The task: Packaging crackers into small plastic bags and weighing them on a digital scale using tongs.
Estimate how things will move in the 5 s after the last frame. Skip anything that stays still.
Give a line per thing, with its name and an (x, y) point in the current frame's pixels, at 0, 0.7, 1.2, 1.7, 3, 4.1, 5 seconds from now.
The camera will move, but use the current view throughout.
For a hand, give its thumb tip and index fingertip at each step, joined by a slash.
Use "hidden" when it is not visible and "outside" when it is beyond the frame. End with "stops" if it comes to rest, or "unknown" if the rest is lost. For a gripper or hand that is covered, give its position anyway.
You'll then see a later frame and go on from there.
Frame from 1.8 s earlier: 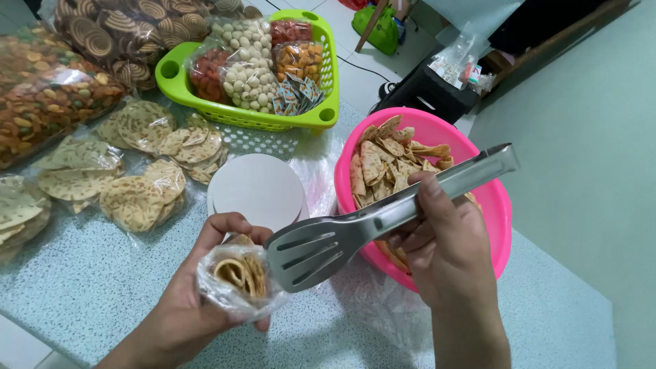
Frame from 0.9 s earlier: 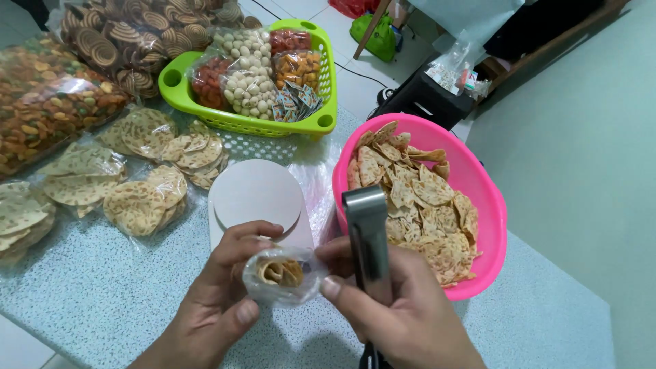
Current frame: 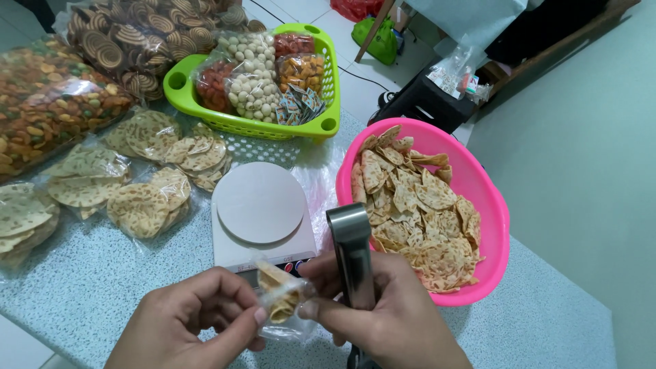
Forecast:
metal slotted tongs: (358, 287) (359, 300) (425, 273) (495, 244) (579, 195) (578, 185) (507, 239)
small clear plastic bag of crackers: (282, 299) (293, 322) (326, 322) (278, 273) (249, 261) (256, 258) (277, 319)
speckled cracker: hidden hidden hidden hidden hidden (426, 180) (326, 311)
left hand: (267, 315)/(257, 320) (286, 352)/(270, 344) (277, 329)/(277, 272) (294, 316)/(282, 258) (279, 314)/(248, 235) (285, 302)/(249, 233) (299, 327)/(307, 282)
right hand: (298, 312)/(297, 282) (308, 319)/(318, 300) (365, 303)/(386, 273) (543, 190)/(502, 204) (520, 215)/(556, 168) (496, 191)/(538, 154) (481, 280)/(486, 190)

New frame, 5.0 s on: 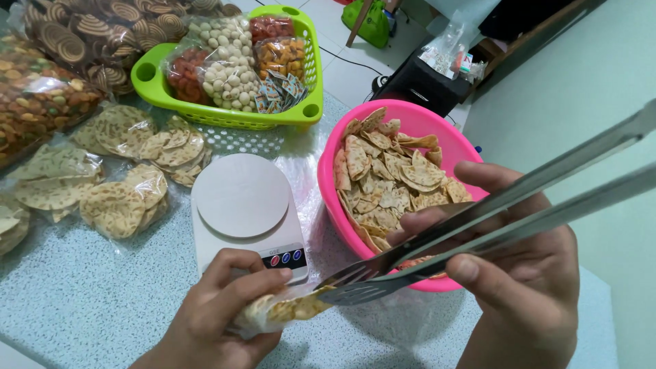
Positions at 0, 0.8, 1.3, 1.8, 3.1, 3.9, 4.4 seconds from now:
metal slotted tongs: (487, 220) (430, 214) (431, 218) (410, 215) (420, 211) (421, 196) (445, 201)
small clear plastic bag of crackers: (258, 314) (246, 302) (243, 281) (244, 304) (263, 282) (231, 269) (247, 274)
speckled cracker: (299, 305) (246, 304) (235, 278) (243, 302) hidden hidden hidden
left hand: (284, 320)/(286, 275) (279, 314)/(261, 251) (290, 306)/(250, 239) (276, 317)/(265, 260) (272, 308)/(275, 256) (266, 285)/(234, 237) (263, 298)/(244, 234)
right hand: (460, 266)/(466, 169) (373, 266)/(385, 199) (361, 261)/(386, 207) (371, 254)/(385, 196) (361, 266)/(366, 198) (371, 229)/(394, 157) (386, 247)/(408, 161)

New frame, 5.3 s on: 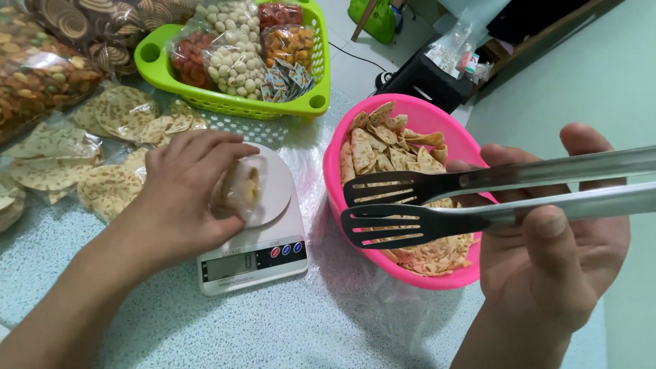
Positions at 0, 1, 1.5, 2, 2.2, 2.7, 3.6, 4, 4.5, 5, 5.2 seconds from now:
metal slotted tongs: (528, 195) (546, 173) (549, 183) (556, 185) (545, 208) (538, 233) (519, 235) (517, 232) (558, 181) (478, 226) (462, 243)
small clear plastic bag of crackers: (239, 190) (252, 189) (252, 189) (240, 188) (243, 194) (203, 179) (196, 172) (185, 167) (203, 180) (238, 211) (237, 226)
speckled cracker: hidden hidden hidden hidden hidden hidden hidden (379, 209) (417, 164) (263, 201) (245, 217)
left hand: (247, 224)/(255, 153) (198, 181)/(192, 184) (277, 244)/(292, 222) (254, 208)/(248, 181) (232, 203)/(223, 179) (217, 189)/(193, 158) (210, 185)/(201, 150) (202, 179)/(190, 149) (220, 193)/(214, 161) (263, 237)/(254, 188) (268, 252)/(264, 201)
right hand: (540, 210)/(568, 131) (507, 188)/(549, 139) (488, 192)/(523, 159) (501, 190)/(528, 156) (484, 223)/(484, 197) (481, 249)/(478, 192) (459, 247)/(454, 205) (455, 238)/(459, 204) (560, 190)/(593, 158) (448, 252)/(472, 186) (404, 273)/(427, 204)

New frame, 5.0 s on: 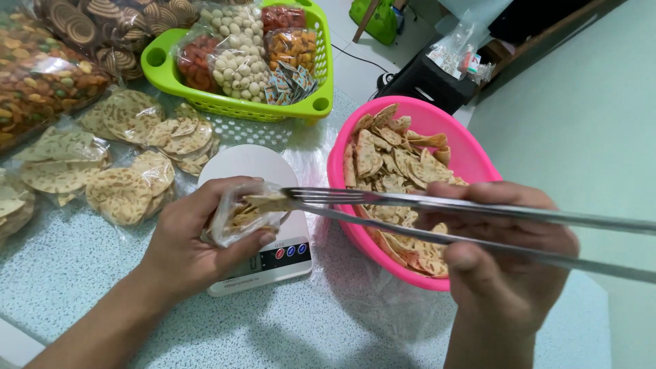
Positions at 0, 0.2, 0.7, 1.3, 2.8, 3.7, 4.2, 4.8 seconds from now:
metal slotted tongs: (482, 228) (466, 244) (449, 256) (418, 277) (613, 164) (551, 191) (538, 180) (556, 168)
small clear plastic bag of crackers: (244, 213) (242, 228) (248, 242) (246, 242) (248, 203) (248, 203) (253, 201) (245, 201)
speckled cracker: (269, 203) (251, 219) (244, 237) hidden hidden hidden hidden hidden
left hand: (268, 238)/(259, 190) (273, 253)/(268, 203) (279, 276)/(277, 214) (279, 272)/(275, 212) (184, 197)/(207, 164) (274, 249)/(267, 171) (246, 229)/(253, 176) (269, 248)/(248, 161)
right hand: (452, 253)/(475, 187) (409, 273)/(431, 205) (372, 282)/(391, 228) (330, 293)/(344, 241) outside/(647, 155) (474, 211)/(505, 165) (461, 176)/(485, 157) (548, 167)/(568, 148)

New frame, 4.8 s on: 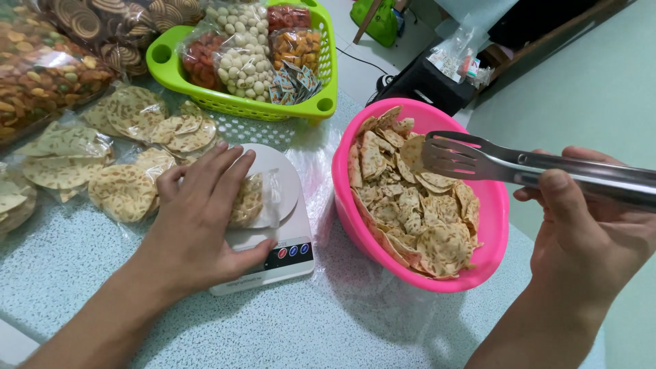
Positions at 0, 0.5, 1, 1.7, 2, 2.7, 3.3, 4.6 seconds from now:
metal slotted tongs: (559, 172) (540, 197) (441, 288) (411, 298) (397, 296) (402, 295) (406, 276) (403, 286)
small clear plastic bag of crackers: (251, 200) (238, 198) (223, 213) (227, 225) (231, 220) (238, 229) (229, 219) (211, 213)
speckled cracker: (414, 156) (356, 189) (259, 199) (234, 209) (223, 211) (231, 218) hidden hidden
left hand: (272, 247)/(253, 159) (271, 229)/(231, 163) (261, 237)/(200, 180) (264, 250)/(205, 188) (263, 220)/(210, 167) (271, 239)/(239, 189) (281, 242)/(231, 179) (261, 223)/(210, 171)
right hand: (552, 171)/(570, 153) (531, 198)/(537, 166) (384, 280)/(432, 242) (368, 322)/(417, 268) (340, 309)/(388, 256) (321, 303)/(368, 240) (330, 276)/(366, 232) (332, 285)/(361, 246)

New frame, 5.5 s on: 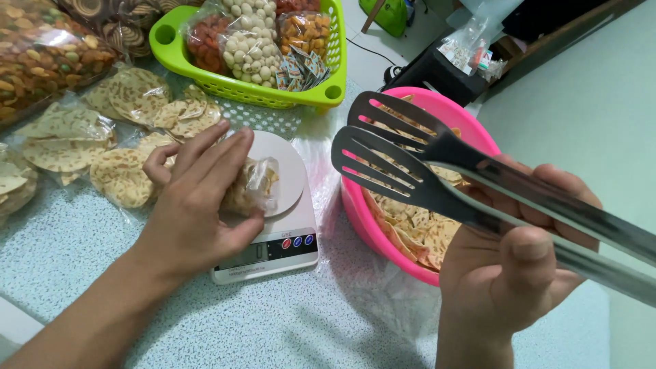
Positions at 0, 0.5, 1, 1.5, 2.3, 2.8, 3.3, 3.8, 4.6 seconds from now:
metal slotted tongs: (512, 205) (572, 153) (622, 110) (541, 173) (536, 211) (539, 196) (548, 173) (471, 234) (451, 263)
small clear plastic bag of crackers: (249, 187) (247, 186) (247, 186) (247, 186) (247, 186) (247, 186) (248, 191) (247, 200) (250, 201)
speckled cracker: hidden hidden hidden hidden hidden hidden (406, 153) (261, 185) (255, 189)
left hand: (255, 215)/(251, 135) (189, 170)/(191, 134) (208, 172)/(204, 150) (210, 174)/(209, 156) (216, 170)/(214, 166) (221, 177)/(217, 165) (257, 223)/(259, 158) (289, 238)/(244, 163) (288, 231)/(250, 167)

